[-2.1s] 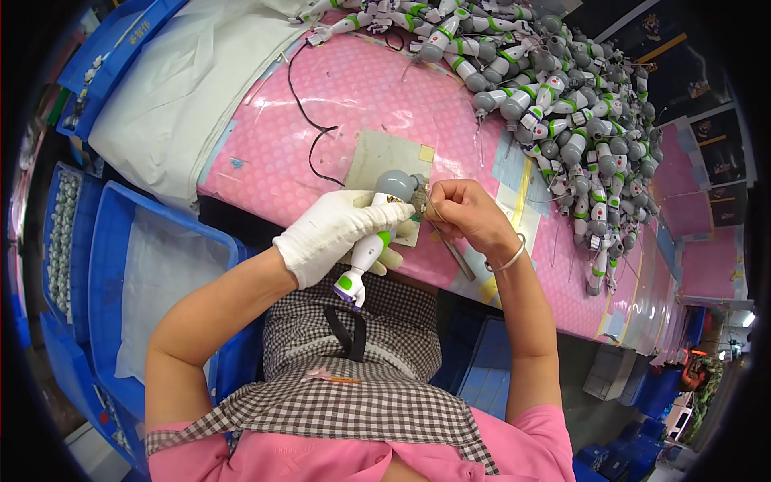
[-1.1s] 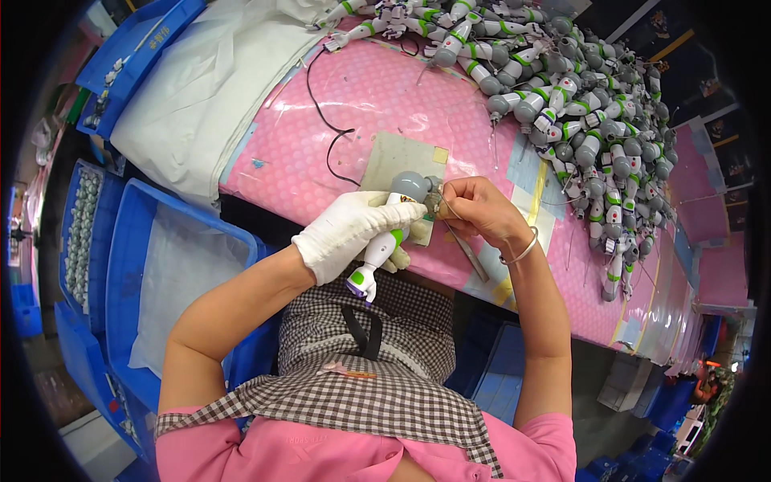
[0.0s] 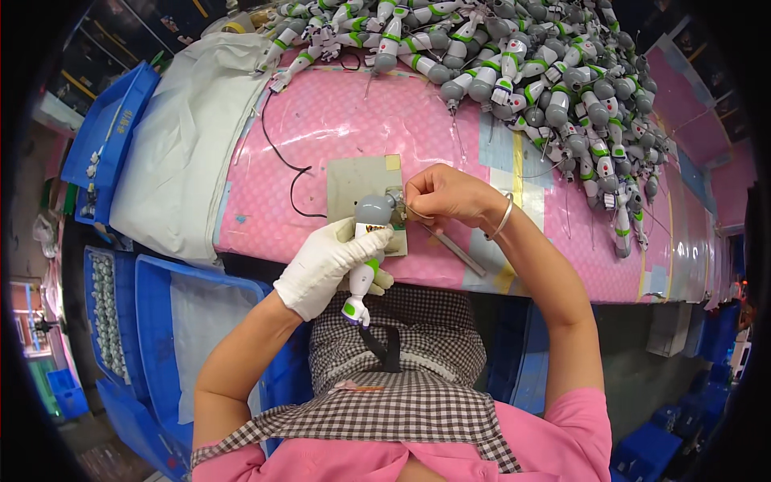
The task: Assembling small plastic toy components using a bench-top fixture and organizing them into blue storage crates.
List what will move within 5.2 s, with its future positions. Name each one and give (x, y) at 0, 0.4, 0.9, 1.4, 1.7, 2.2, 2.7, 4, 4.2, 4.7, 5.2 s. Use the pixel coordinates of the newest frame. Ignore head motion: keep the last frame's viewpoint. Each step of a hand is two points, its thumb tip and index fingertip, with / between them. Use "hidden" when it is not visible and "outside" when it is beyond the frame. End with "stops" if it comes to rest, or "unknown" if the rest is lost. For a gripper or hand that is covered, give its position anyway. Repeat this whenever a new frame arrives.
white and green toy arm with gray ball shoulder and wire: (366, 257) (364, 257) (376, 263) (398, 309) (398, 308) (359, 247) (361, 251) (306, 254) (339, 259) (363, 280) (373, 300)
left hand: (387, 230)/(390, 234) (383, 226)/(389, 233) (400, 269)/(394, 251) (393, 318)/(411, 294) (394, 318)/(411, 295) (367, 219)/(378, 221) (368, 213)/(382, 222) (288, 218)/(317, 221) (348, 240)/(358, 240) (387, 291)/(373, 274) (402, 291)/(397, 293)
right hand: (414, 209)/(421, 217) (411, 210)/(421, 218) (435, 219)/(434, 217) (458, 264)/(461, 267) (461, 266)/(463, 270) (414, 187)/(418, 193) (408, 187)/(416, 197) (393, 266)/(381, 164) (421, 196)/(416, 180) (449, 203)/(429, 206) (452, 203)/(454, 223)

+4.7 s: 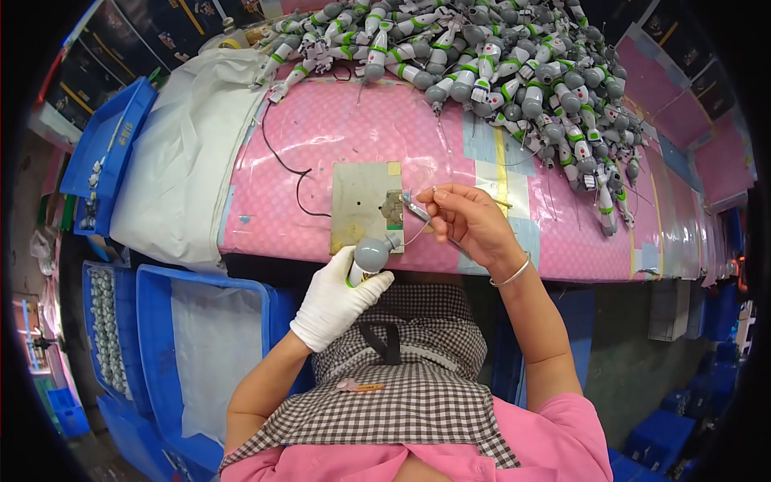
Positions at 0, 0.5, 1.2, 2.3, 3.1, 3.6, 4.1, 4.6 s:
white and green toy arm with gray ball shoulder and wire: (365, 268) (376, 283) (378, 289) (385, 286) (352, 250) (360, 251) stops
left hand: (388, 276)/(374, 263) (403, 271)/(398, 277) (398, 256)/(406, 266) (409, 294)/(394, 276) (367, 216)/(379, 222) (377, 211)/(390, 231) (386, 215)/(393, 232) (387, 214)/(391, 232)
right hand: (440, 190)/(422, 196) (443, 191)/(446, 208) (439, 193)/(429, 206) (439, 204)/(425, 209) (414, 214)/(421, 219) (416, 213)/(423, 221) (419, 213)/(430, 219) (412, 212)/(421, 219)

